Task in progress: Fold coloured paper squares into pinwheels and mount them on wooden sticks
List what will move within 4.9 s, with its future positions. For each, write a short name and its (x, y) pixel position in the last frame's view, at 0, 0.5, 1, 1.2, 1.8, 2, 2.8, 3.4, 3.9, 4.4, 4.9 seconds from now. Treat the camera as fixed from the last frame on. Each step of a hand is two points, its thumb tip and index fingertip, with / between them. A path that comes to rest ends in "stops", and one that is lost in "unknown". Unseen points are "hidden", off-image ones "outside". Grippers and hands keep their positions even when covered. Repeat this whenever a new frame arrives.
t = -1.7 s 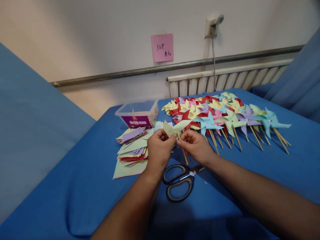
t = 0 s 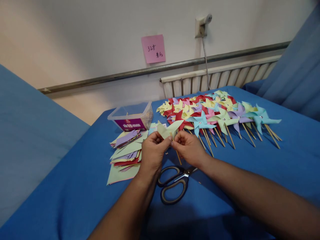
left hand: (173, 137)/(168, 136) (172, 135)/(167, 133) (172, 135)/(167, 131) (173, 135)/(167, 131) (171, 135)/(166, 129) (171, 134)/(167, 128) (177, 138)/(173, 132) (176, 138)/(172, 131) stops
right hand: (167, 142)/(176, 145) (168, 143)/(175, 144) (170, 141)/(176, 144) (169, 141)/(176, 145) (170, 143)/(176, 147) (177, 134)/(179, 131) (173, 138)/(174, 133) stops

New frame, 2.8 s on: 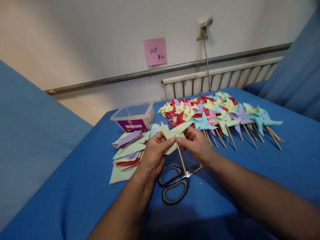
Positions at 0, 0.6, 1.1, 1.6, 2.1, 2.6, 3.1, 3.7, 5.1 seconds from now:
pale green paper pinwheel on a wooden stick: (174, 135) (175, 136) (174, 136) (174, 136) (174, 136) (173, 135) (173, 135) (165, 131) (166, 130)
left hand: (178, 139)/(174, 132) (177, 139)/(174, 132) (177, 138)/(172, 132) (177, 138)/(172, 131) (176, 138)/(172, 132) (176, 139)/(172, 132) (175, 137)/(170, 132) (167, 132)/(160, 130) (160, 131)/(158, 123)
right hand: (175, 139)/(176, 134) (174, 140)/(174, 132) (174, 139)/(173, 133) (174, 138)/(173, 134) (173, 140)/(173, 134) (173, 141)/(172, 133) (172, 140)/(173, 136) (167, 147)/(173, 148) (174, 144)/(177, 149)

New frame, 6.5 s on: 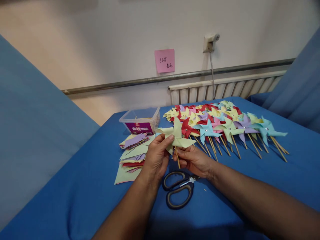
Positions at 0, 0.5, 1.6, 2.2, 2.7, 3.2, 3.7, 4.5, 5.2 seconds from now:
pale green paper pinwheel on a wooden stick: (176, 137) (180, 142) (183, 144) (185, 147) (185, 145) (184, 144) (181, 140) (177, 141) (176, 139)
left hand: (176, 137)/(173, 136) (181, 141)/(179, 138) (186, 144)/(184, 141) (187, 146)/(186, 140) (187, 145)/(186, 140) (187, 144)/(184, 143) (184, 141)/(180, 140) (179, 139)/(174, 139) (179, 139)/(173, 140)
right hand: (175, 152)/(174, 155) (187, 136)/(184, 138) (187, 136)/(188, 138) (190, 133)/(191, 136) (185, 141)/(181, 137) (191, 130)/(188, 131) (186, 137)/(186, 125) (176, 151)/(182, 130) (178, 146)/(178, 135)

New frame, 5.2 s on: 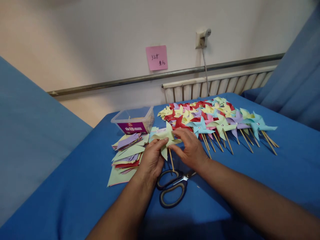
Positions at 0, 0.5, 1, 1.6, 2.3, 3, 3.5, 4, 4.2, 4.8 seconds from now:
pale green paper pinwheel on a wooden stick: (168, 139) (168, 140) (168, 140) (168, 140) (167, 139) (167, 139) (163, 138) (166, 133) stops
left hand: (171, 139)/(165, 140) (172, 140)/(170, 137) (170, 140)/(169, 134) (169, 141)/(169, 136) (170, 140)/(168, 135) (169, 138)/(167, 134) (166, 136)/(163, 136) (163, 135)/(164, 135) (165, 135)/(164, 136) (162, 133)/(165, 133)
right hand: (170, 146)/(170, 134) (168, 148)/(170, 131) (169, 148)/(170, 131) (171, 145)/(171, 135) (173, 144)/(173, 134) (171, 146)/(174, 130) (167, 147)/(171, 150) (169, 147)/(173, 152) stops

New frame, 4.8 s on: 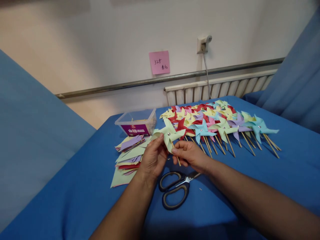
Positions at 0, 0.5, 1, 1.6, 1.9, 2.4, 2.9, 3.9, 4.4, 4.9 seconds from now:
pale green paper pinwheel on a wooden stick: (169, 134) (164, 132) (167, 131) (190, 129) (248, 122) (250, 124) (252, 128) stops
stack of coloured paper pieces: (131, 155) (131, 155) (131, 155) (131, 155) (131, 155) (131, 155) (131, 155) (131, 155) (139, 154) (138, 153)
left hand: (166, 134)/(167, 135) (166, 133)/(163, 132) (167, 134)/(163, 130) (176, 137)/(176, 132) (173, 137)/(174, 134) (177, 141)/(178, 137) (170, 137)/(169, 135) (160, 138)/(161, 138) (139, 142)/(135, 143) (133, 141)/(134, 144)
right hand: (170, 150)/(174, 154) (167, 156)/(172, 155) (166, 154)/(173, 154) (188, 152)/(191, 155) (243, 141)/(243, 146) (250, 141)/(250, 145) (240, 145)/(237, 143) (164, 154)/(166, 155) (165, 158)/(165, 157) (165, 160)/(164, 159)

